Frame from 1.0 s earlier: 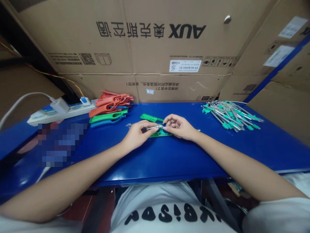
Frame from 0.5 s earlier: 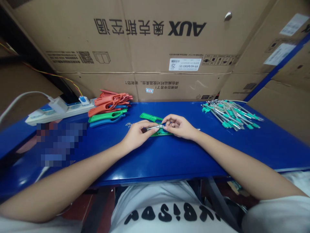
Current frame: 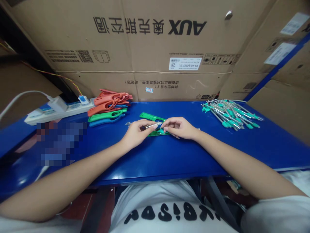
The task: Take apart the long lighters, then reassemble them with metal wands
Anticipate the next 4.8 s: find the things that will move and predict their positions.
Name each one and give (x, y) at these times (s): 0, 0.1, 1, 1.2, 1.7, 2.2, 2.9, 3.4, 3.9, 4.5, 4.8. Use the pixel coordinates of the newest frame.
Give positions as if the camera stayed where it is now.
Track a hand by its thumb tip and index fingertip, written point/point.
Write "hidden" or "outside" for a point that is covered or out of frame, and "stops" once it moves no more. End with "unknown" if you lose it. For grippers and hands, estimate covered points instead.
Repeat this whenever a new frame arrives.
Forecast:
left hand: (158, 127)/(158, 125) (158, 127)/(158, 125) (159, 130)/(160, 128) (159, 130)/(160, 128) (160, 131)/(161, 129) (160, 130)/(161, 127) (160, 130)/(162, 128) (155, 130)/(156, 125) (156, 133)/(156, 131) stops
right hand: (163, 130)/(162, 128) (163, 129)/(161, 128) (164, 125)/(164, 128) (163, 126)/(164, 129) (162, 127)/(166, 132) (163, 124)/(166, 127) (161, 126)/(166, 128) (165, 120)/(166, 123) (166, 120)/(166, 121) (163, 124)/(163, 125) (163, 127)/(162, 127)

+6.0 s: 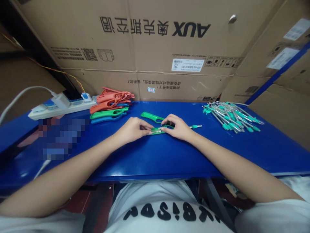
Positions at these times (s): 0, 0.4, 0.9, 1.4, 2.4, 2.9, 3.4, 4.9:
right hand: (161, 129)/(162, 126) (162, 128)/(163, 126) (163, 129)/(163, 126) (166, 126)/(164, 125) (168, 132)/(168, 129) (168, 132)/(168, 129) (165, 129)/(166, 129) (167, 138)/(157, 130)

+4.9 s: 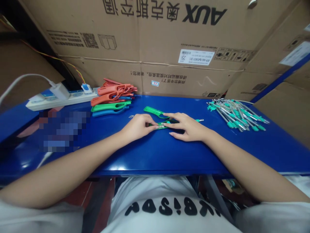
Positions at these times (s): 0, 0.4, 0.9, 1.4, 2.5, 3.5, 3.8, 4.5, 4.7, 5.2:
green lighter body with metal wand: (162, 126) (163, 126) (166, 124) (168, 124) (169, 124) (169, 125) (169, 125) (169, 125) (169, 126) (166, 126)
green lighter cover half: (155, 112) (155, 112) (155, 112) (155, 112) (155, 112) (167, 112) (169, 112) (170, 111) (166, 114) (162, 123)
left hand: (158, 127)/(159, 126) (158, 127)/(159, 126) (161, 129)/(165, 122) (160, 132)/(170, 127) (159, 129)/(170, 128) (157, 122)/(163, 117) (156, 120)/(162, 116) (160, 127)/(164, 119) (161, 124)/(164, 112) (158, 127)/(160, 121)
right hand: (171, 134)/(161, 126) (171, 130)/(162, 123) (172, 128)/(171, 125) (173, 127)/(172, 126) (175, 122)/(170, 122) (176, 119)/(177, 119) (176, 117)/(175, 116) (178, 111)/(180, 114) (175, 111)/(178, 114) (169, 129)/(167, 122)

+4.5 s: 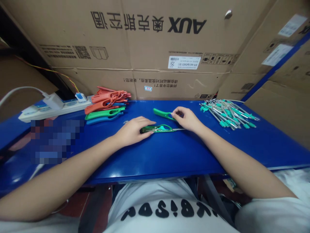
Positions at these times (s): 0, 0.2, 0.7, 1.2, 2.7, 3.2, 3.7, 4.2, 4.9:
green lighter body with metal wand: (163, 129) (162, 129) (160, 130) (158, 130) (160, 121) (158, 123) (158, 126) (155, 118) (159, 124)
green lighter cover half: (164, 115) (160, 118) (156, 127) (155, 128) (157, 120) (154, 123) (155, 126) (152, 118) (156, 124)
left hand: (153, 131)/(158, 123) (154, 128)/(157, 116) (152, 131)/(154, 125) (150, 133)/(152, 128) (149, 125)/(150, 121) (153, 120)/(149, 130) (156, 130)/(152, 127) (148, 123)/(144, 121) (154, 129)/(153, 123)
right hand: (171, 114)/(173, 117) (167, 114)/(171, 117) (163, 133)/(161, 126) (161, 132)/(159, 126) (170, 122)/(170, 122) (166, 125)/(163, 117) (163, 126)/(162, 125) (178, 114)/(177, 112) (167, 124)/(168, 124)

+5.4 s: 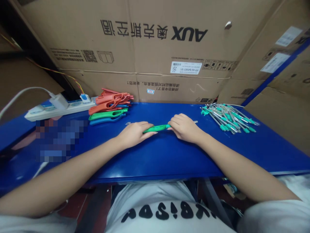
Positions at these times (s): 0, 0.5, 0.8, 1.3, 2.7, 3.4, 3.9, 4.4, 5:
green lighter body with metal wand: (160, 128) (161, 132) (164, 130) (166, 129) (160, 133) (160, 134) (161, 134) (169, 133) (169, 132)
green lighter cover half: (156, 128) (158, 132) (161, 130) (161, 128) (158, 134) (158, 135) (159, 134) (165, 132) (164, 132)
small red-handled screwdriver: hidden hidden hidden hidden (139, 112) (140, 118) (144, 112) (169, 110) (168, 113)
tiny silver screw: hidden hidden hidden hidden hidden (129, 123) (129, 121) (153, 121) (153, 124)
left hand: (156, 133)/(155, 129) (156, 137)/(154, 129) (158, 134)/(157, 127) (155, 131)/(156, 127) (155, 138)/(161, 133) (155, 140)/(160, 136) (156, 139)/(162, 135) (160, 136)/(161, 128) (157, 128)/(155, 126)
right hand: (167, 128)/(170, 128) (167, 131)/(169, 133) (170, 130)/(173, 132) (238, 102)/(241, 99) (139, 107)/(145, 109) (139, 113)/(140, 116) (148, 105)/(147, 110) (174, 99)/(172, 107) (172, 101)/(169, 110)

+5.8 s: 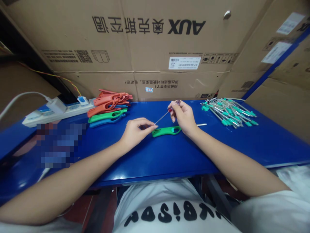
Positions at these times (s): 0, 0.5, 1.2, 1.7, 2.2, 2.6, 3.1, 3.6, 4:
green lighter body with metal wand: (170, 131) (169, 131) (166, 131) (165, 135) (164, 136) (164, 136) (164, 137) (164, 136) (166, 135)
green lighter cover half: (166, 131) (166, 131) (163, 131) (162, 135) stops
small red-handled screwdriver: (168, 112) (164, 118) (162, 119) (161, 119) (160, 120) (159, 121) (159, 120) (163, 122) (164, 121)
tiny silver screw: (155, 125) (158, 134) hidden hidden hidden hidden hidden hidden hidden
left hand: (158, 126)/(155, 127) (160, 136)/(158, 137) (159, 140)/(159, 128) (160, 143)/(161, 135) (160, 144)/(161, 136) (160, 144)/(159, 136) (161, 144)/(159, 135) (161, 143)/(160, 135) (161, 144)/(158, 137)
right hand: (171, 100)/(169, 108) (161, 115)/(159, 115) (162, 118)/(158, 102) (160, 120)/(157, 104) (158, 122)/(154, 108) (158, 124)/(152, 112) (157, 124)/(153, 110) (157, 125)/(152, 112) (158, 122)/(154, 112)

